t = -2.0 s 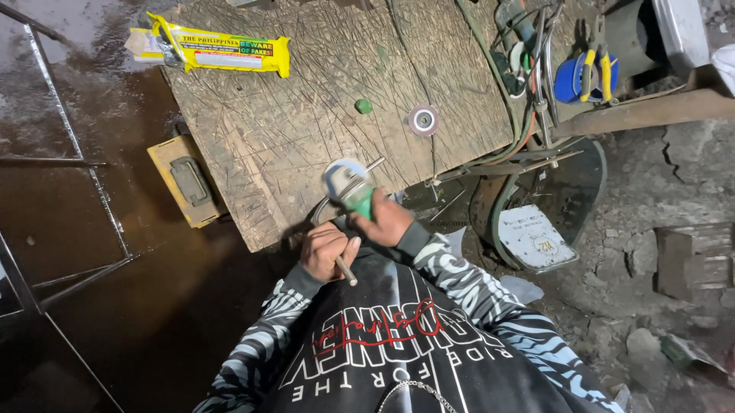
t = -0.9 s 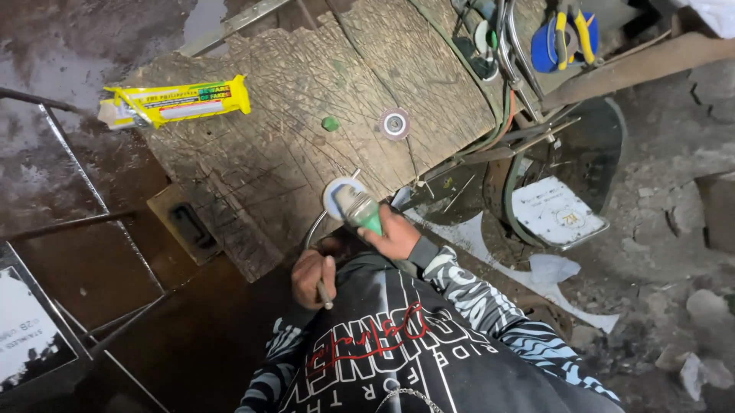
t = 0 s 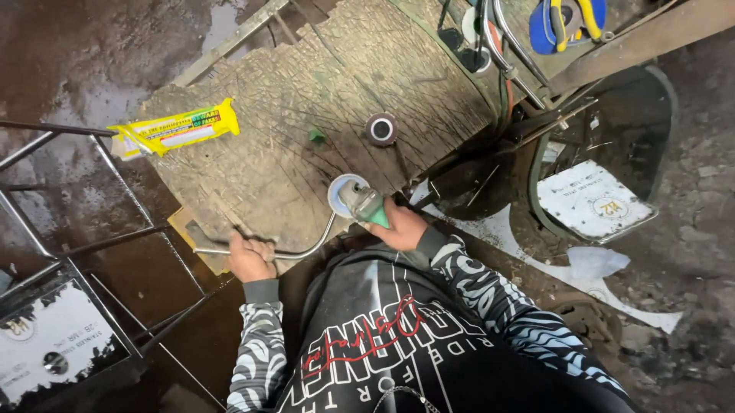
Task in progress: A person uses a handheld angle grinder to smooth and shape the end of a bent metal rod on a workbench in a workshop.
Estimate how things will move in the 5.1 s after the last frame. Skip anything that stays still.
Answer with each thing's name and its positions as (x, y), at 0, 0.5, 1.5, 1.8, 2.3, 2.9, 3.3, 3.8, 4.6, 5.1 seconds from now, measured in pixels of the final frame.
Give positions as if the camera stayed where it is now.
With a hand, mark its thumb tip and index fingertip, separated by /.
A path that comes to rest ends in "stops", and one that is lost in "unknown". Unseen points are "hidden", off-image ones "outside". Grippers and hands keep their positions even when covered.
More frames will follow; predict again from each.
green angle grinder: (370, 210) (373, 207) (401, 191) (401, 211) (420, 252) (383, 245) (352, 208) (350, 202) (382, 244) (355, 216)
bent metal rod: (308, 252) (313, 252) (339, 259) (348, 256) (372, 246) (370, 249) (371, 246) (371, 244) (368, 250) (373, 239)
left hand: (235, 229)/(248, 257) (234, 229)/(244, 248) (286, 284)/(291, 282) (309, 272)/(303, 276) (359, 264)/(348, 262) (354, 271)/(352, 269) (353, 275)/(351, 276) (348, 271)/(348, 267) (349, 261)/(347, 271) (357, 247)/(357, 258)
right hand: (366, 225)/(381, 203) (370, 226)/(384, 197) (395, 210)/(405, 196) (395, 224)/(411, 215) (415, 270)/(430, 259) (390, 267)/(402, 243) (356, 230)/(363, 197) (353, 224)/(360, 192) (386, 266)/(395, 241) (350, 238)/(364, 202)

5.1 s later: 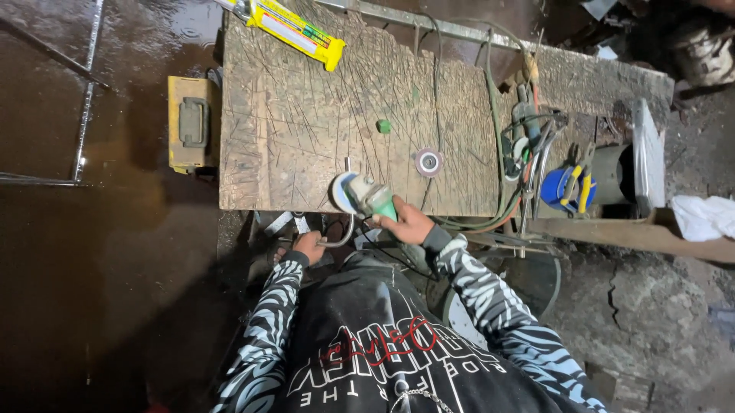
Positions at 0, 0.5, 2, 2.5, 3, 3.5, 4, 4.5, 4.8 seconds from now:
green angle grinder: (380, 204) (384, 193) (382, 196) (372, 244) (384, 211) (389, 183) (378, 237) (381, 208) (387, 185)
bent metal rod: (346, 239) (346, 238) (336, 242) (338, 211) (338, 242) (342, 239) (335, 248) (336, 242) (332, 237)
right hand: (370, 217)/(388, 200) (372, 204)/(390, 187) (369, 204)/(387, 191) (369, 262)/(372, 251) (376, 222)/(387, 205) (382, 200)/(394, 183) (374, 257)/(382, 234) (369, 221)/(386, 198) (372, 190)/(390, 174)

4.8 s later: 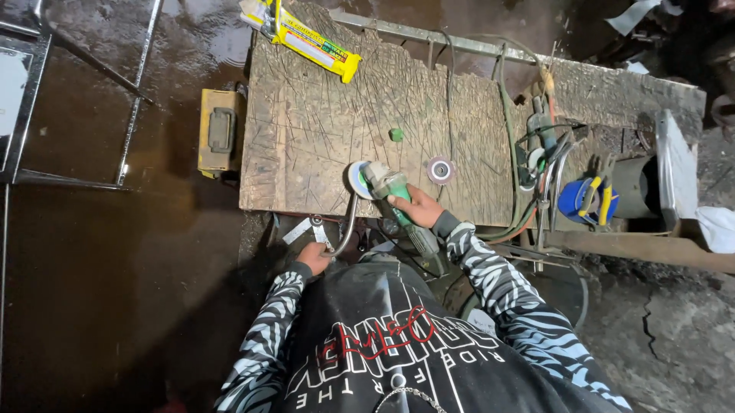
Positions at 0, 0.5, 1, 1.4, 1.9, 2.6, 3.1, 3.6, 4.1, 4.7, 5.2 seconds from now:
green angle grinder: (396, 189) (386, 230) (389, 190) (360, 205) (371, 177) (312, 215) (315, 213) (334, 194) (384, 190) (487, 216) (481, 195)
bent metal rod: (345, 241) (339, 243) (307, 212) (292, 205) (286, 208) (281, 225) (286, 222) (285, 212) (310, 198) (360, 160) (373, 151)
left hand: (333, 248)/(323, 257) (343, 255)/(332, 262) (326, 248)/(318, 264) (324, 243)/(308, 259) (318, 245)/(304, 259) (315, 249)/(310, 261) (314, 247)/(314, 257) (318, 247)/(311, 259) (318, 236)/(307, 240) (320, 180)/(304, 167) (397, 142)/(391, 126)
right hand: (381, 192)/(400, 180) (377, 237)/(374, 223) (373, 201)/(399, 191) (347, 217)/(367, 205) (355, 189)/(378, 186) (308, 239)/(329, 218) (308, 238)/(332, 219) (324, 213)/(347, 204) (366, 195)/(378, 196) (477, 217)/(466, 226) (479, 187)/(471, 192)

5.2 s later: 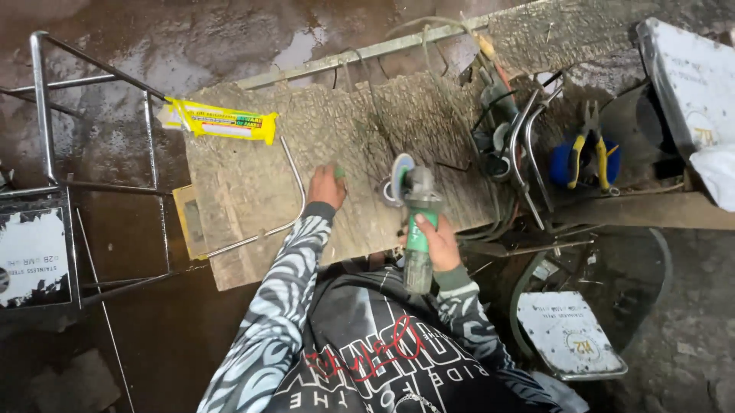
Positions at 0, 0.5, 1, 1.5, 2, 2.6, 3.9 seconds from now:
green angle grinder: (421, 218) (393, 194) (388, 190) (393, 191) (414, 200) (382, 235) (333, 258)
bent metal rod: (302, 213) (302, 213) (302, 213) (302, 213) (302, 213) (293, 231) (279, 246)
small green polishing compound block: (338, 172) (338, 167) (337, 164) (344, 163) (360, 185) stops
left hand: (343, 179)/(333, 165) (333, 164)/(336, 159) (330, 160)/(329, 152) (337, 159)/(338, 151) (350, 199)/(340, 187) (301, 270)/(297, 266) (307, 273)/(308, 265)
right hand: (413, 213)/(413, 216) (386, 193)/(382, 194) (381, 189)/(375, 189) (388, 193)/(379, 186) (411, 191)/(402, 192) (364, 241)/(377, 237) (329, 281)/(349, 249)

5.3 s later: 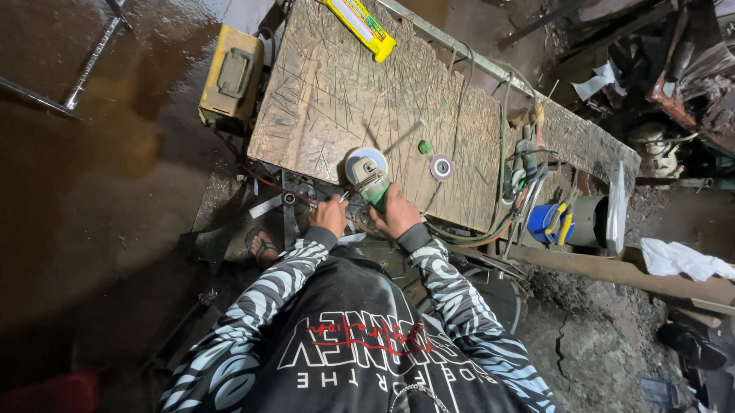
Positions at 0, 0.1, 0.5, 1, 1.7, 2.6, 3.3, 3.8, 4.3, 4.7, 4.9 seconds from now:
green angle grinder: (374, 188) (374, 190) (377, 191) (383, 186) (379, 185) (407, 189) (447, 236) (397, 214) (386, 203) stops
bent metal rod: (377, 158) (376, 160) (382, 167) (386, 171) (386, 172) (370, 165) (393, 191) (374, 186) (355, 181) stops
left hand: (347, 201)/(340, 206) (348, 202)/(340, 207) (345, 201)/(341, 203) (349, 200)/(341, 197) (347, 201)/(341, 202) (338, 195)/(335, 197) (344, 187)/(335, 187) (343, 184)/(345, 184) (343, 186)/(340, 187) (343, 182)/(347, 183) (346, 180)/(349, 178)
right hand: (369, 211)/(390, 191) (368, 212)/(389, 192) (371, 212)/(392, 195) (375, 209)/(397, 195) (373, 206)/(395, 187) (385, 201)/(417, 190) (428, 243)/(446, 240) (383, 227)/(403, 225) (373, 218)/(396, 215) stops

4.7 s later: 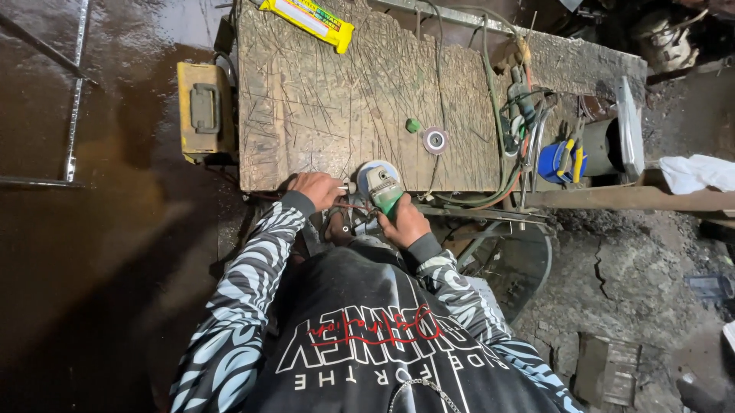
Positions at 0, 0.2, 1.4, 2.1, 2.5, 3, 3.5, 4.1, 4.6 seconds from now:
green angle grinder: (387, 196) (391, 197) (385, 194) (394, 199) (395, 199) (471, 209) (428, 195) (379, 176) (380, 172)
bent metal rod: (349, 188) (350, 186) (349, 190) (355, 191) (357, 191) (377, 182) (376, 152) (377, 143) (377, 141)
left hand: (339, 190)/(344, 188) (342, 188)/(344, 184) (339, 193)/(344, 189) (339, 193)/(344, 188) (340, 193)/(344, 185) (313, 213)/(309, 204) (332, 178)/(331, 170) stops
right hand: (376, 215)/(400, 207) (379, 216)/(403, 208) (373, 212)/(397, 204) (381, 215)/(405, 209) (381, 215)/(405, 209) (451, 214)/(471, 203) (410, 207)/(430, 193) (368, 194)/(391, 178) (371, 192)/(392, 178)

